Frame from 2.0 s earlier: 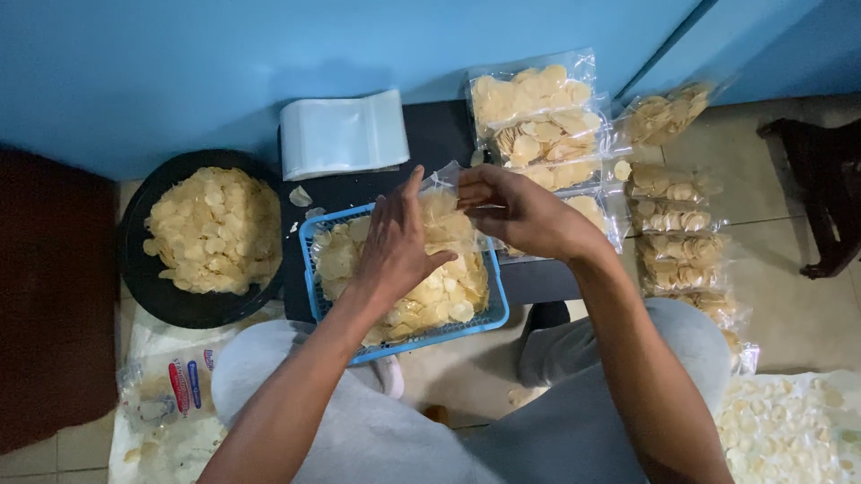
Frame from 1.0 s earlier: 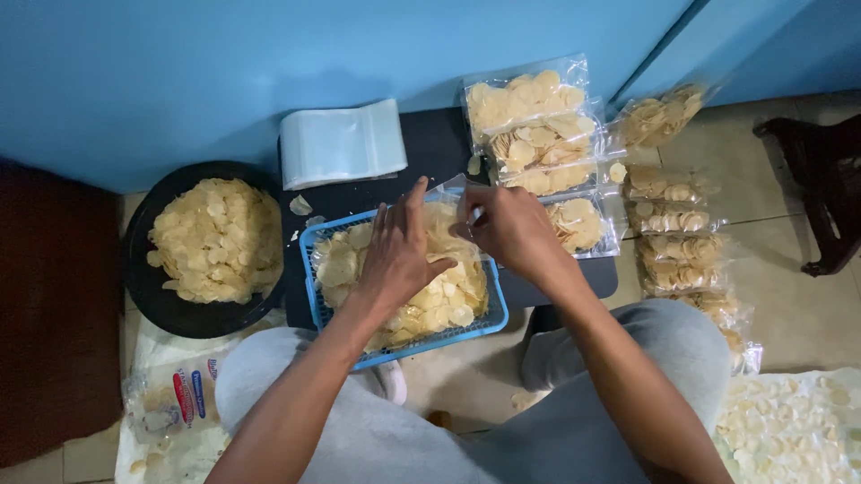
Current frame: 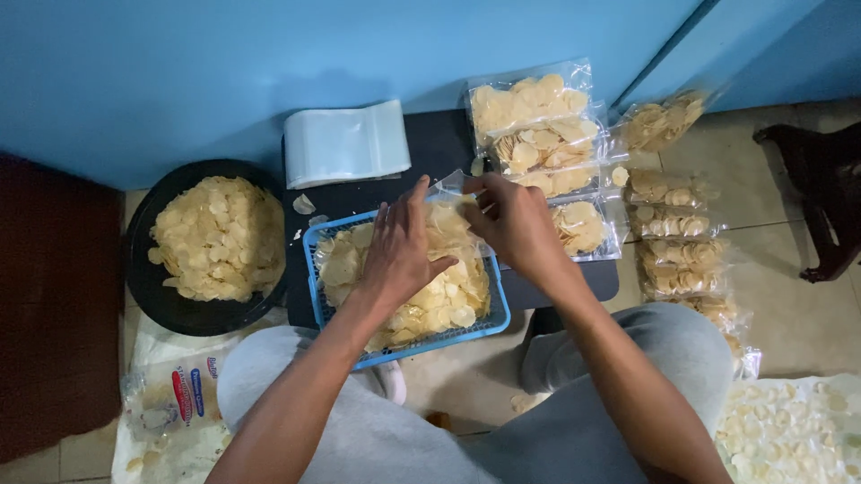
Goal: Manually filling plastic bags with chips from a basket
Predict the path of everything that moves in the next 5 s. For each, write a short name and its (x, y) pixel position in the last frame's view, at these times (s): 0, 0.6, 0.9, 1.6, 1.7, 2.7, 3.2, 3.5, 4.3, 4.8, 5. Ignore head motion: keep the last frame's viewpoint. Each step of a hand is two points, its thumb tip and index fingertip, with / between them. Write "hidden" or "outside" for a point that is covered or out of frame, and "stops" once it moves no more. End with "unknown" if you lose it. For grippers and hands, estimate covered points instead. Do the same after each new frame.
clear plastic bag filled with chips: (443, 229) (444, 230) (445, 228) (443, 230) (443, 231) (447, 231) (445, 232) (443, 233) (443, 209) (534, 80) (531, 97)
left hand: (452, 264)/(426, 176) (452, 265)/(428, 178) (454, 263)/(432, 179) (449, 263)/(430, 179) (448, 265)/(429, 180) (449, 265)/(433, 181) (449, 266)/(431, 181) (455, 268)/(432, 179) (468, 249)/(411, 165) (425, 200)/(349, 145) (422, 197)/(349, 145)
right hand: (467, 215)/(465, 192) (477, 222)/(467, 225) (468, 226)/(470, 223) (458, 226)/(459, 225) (460, 224)/(462, 225) (480, 218)/(480, 216) (458, 211)/(470, 216) (458, 225)/(460, 237) (455, 209)/(449, 202) (602, 61)/(599, 63) (593, 79)/(616, 69)

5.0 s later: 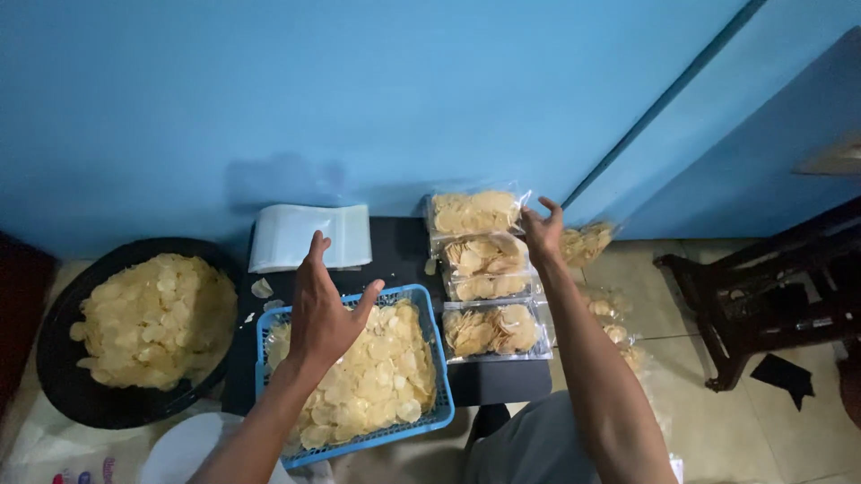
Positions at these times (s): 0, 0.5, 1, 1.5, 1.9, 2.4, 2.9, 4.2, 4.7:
left hand: (379, 284)/(321, 235) (307, 263)/(247, 233) (265, 283)/(241, 271) (244, 271)/(227, 260) (235, 260)/(223, 251) (234, 244)/(226, 238) (237, 238)/(229, 233) (303, 254)/(297, 249) (335, 219)/(321, 222)
right hand: (523, 204)/(541, 199) (528, 216)/(553, 209) (424, 283)/(429, 265) (340, 235)/(386, 218) (369, 236)/(388, 231) (336, 268)/(323, 235) (339, 257)/(329, 241) (333, 224)/(334, 224) (336, 223)/(333, 224)

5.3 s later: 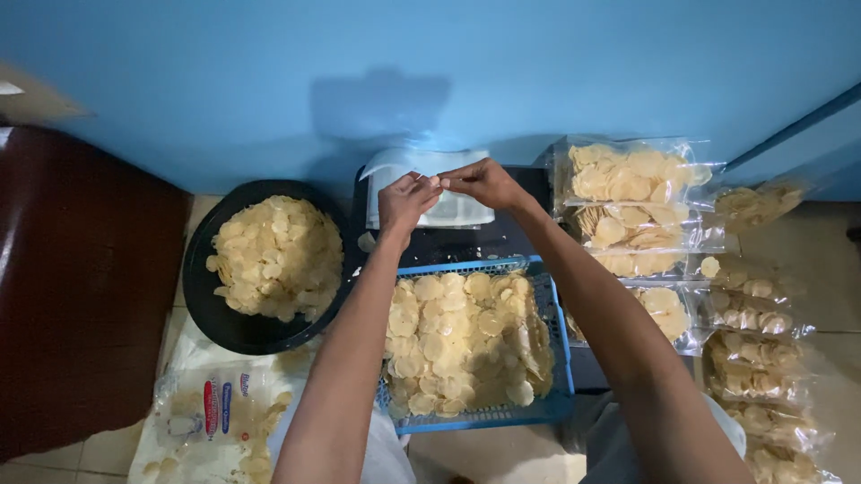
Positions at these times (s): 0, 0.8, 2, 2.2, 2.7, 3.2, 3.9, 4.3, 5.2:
empty clear plastic bag: (425, 179) (419, 171) (457, 190) (456, 200) (511, 222) (543, 234) (562, 237) (559, 239) (551, 235)
left hand: (438, 177)/(425, 173) (429, 186)/(424, 183) (439, 232)/(436, 223) (449, 242)/(451, 250) (509, 276)/(507, 241) (532, 273)/(527, 243) (528, 271)/(529, 251) (527, 272)/(525, 252) (534, 282)/(530, 254)
right hand: (444, 180)/(435, 175) (448, 172)/(445, 158) (552, 273)/(544, 248) (549, 259)/(538, 243) (513, 248)/(503, 235) (530, 253)/(522, 236) (537, 253)/(530, 241) stops

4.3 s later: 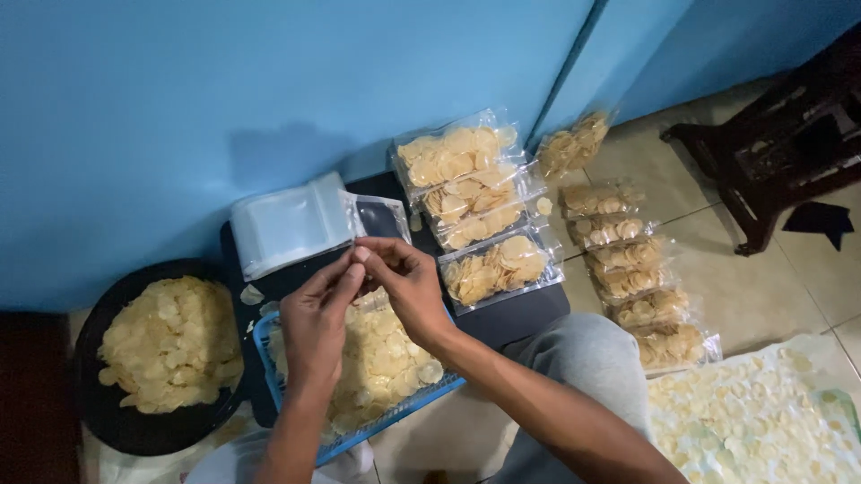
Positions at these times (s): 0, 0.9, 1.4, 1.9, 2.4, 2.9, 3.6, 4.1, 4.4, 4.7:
empty clear plastic bag: (374, 231) (365, 230) (363, 232) (363, 233) (347, 241) (320, 245) (310, 252) (323, 237) (323, 238) (354, 245)
left hand: (357, 268)/(355, 251) (363, 275)/(356, 252) (361, 271)/(355, 253) (352, 270)/(356, 255) (345, 275)/(349, 274) (340, 265)/(350, 285) (335, 280)/(328, 299) (354, 280)/(347, 300) (356, 285)/(350, 311) (387, 322)/(377, 345)
right hand: (353, 250)/(355, 240) (362, 252)/(361, 241) (361, 253)/(358, 244) (361, 251)/(359, 242) (355, 260)/(356, 253) (356, 270)/(343, 261) (362, 268)/(372, 275) (364, 260)/(351, 258) (353, 269)/(332, 256) (376, 248)/(357, 224)

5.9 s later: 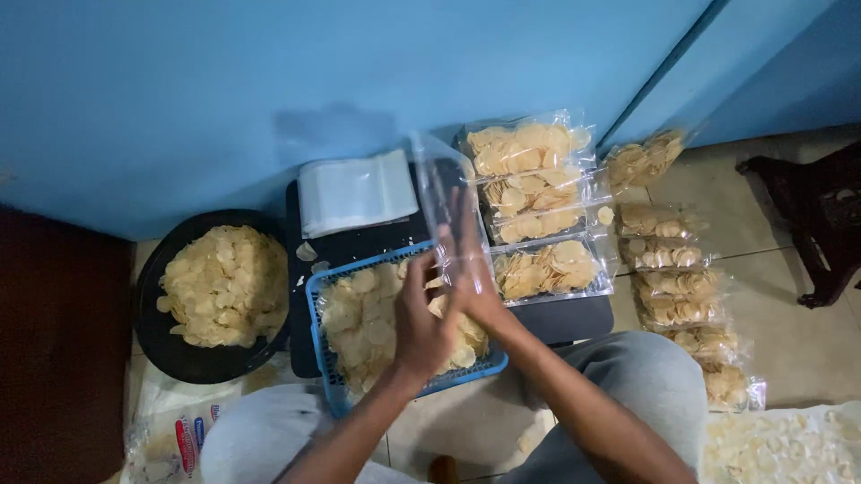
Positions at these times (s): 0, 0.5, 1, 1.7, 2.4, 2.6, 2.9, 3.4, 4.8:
empty clear plastic bag: (449, 215) (466, 201) (477, 236) (471, 263) (475, 264) (466, 278) (462, 291) (460, 281) (420, 281)
left hand: (463, 279)/(443, 253) (452, 284)/(443, 291) (481, 322)/(480, 328) (500, 355)/(494, 363) (500, 348)/(466, 349) (411, 272)/(402, 261) (388, 240)/(394, 258) (378, 243)/(383, 264) (385, 235)/(389, 241)
right hand: (440, 235)/(465, 183) (466, 211)/(483, 183) (461, 190)/(452, 170) (447, 213)/(422, 224) (429, 228)/(435, 197) (414, 250)/(413, 204) (404, 265)/(414, 224) (404, 259)/(420, 214) (403, 283)/(392, 252)

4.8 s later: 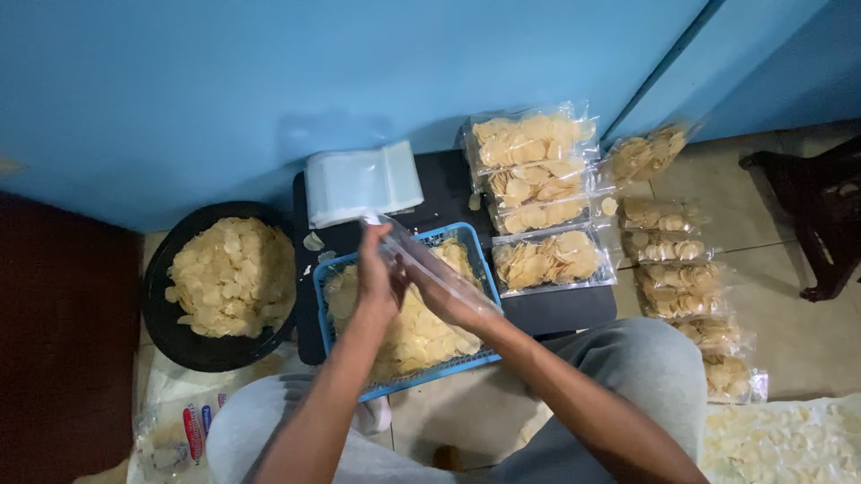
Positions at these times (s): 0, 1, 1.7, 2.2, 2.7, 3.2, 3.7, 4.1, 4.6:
empty clear plastic bag: (425, 269) (385, 238) (325, 237) (321, 245) (345, 246) (357, 238) (363, 240) (375, 239) (372, 238)
small bunch of pale yellow chips: hidden hidden hidden hidden hidden hidden hidden (402, 246) (364, 238)
left hand: (391, 224)/(394, 231) (390, 216)/(416, 236) (306, 207)/(348, 230) (295, 219)/(339, 243) (308, 226)/(370, 238) (319, 218)/(380, 235) (327, 217)/(388, 237) (343, 215)/(389, 244) (329, 211)/(390, 231)
right hand: (408, 270)/(398, 240) (414, 254)/(405, 247) (418, 295)/(407, 279) (435, 317)/(411, 288) (439, 298)/(433, 279) (460, 284)/(449, 262) (453, 250)/(454, 239) (427, 251)/(414, 236) (466, 253)/(459, 253)

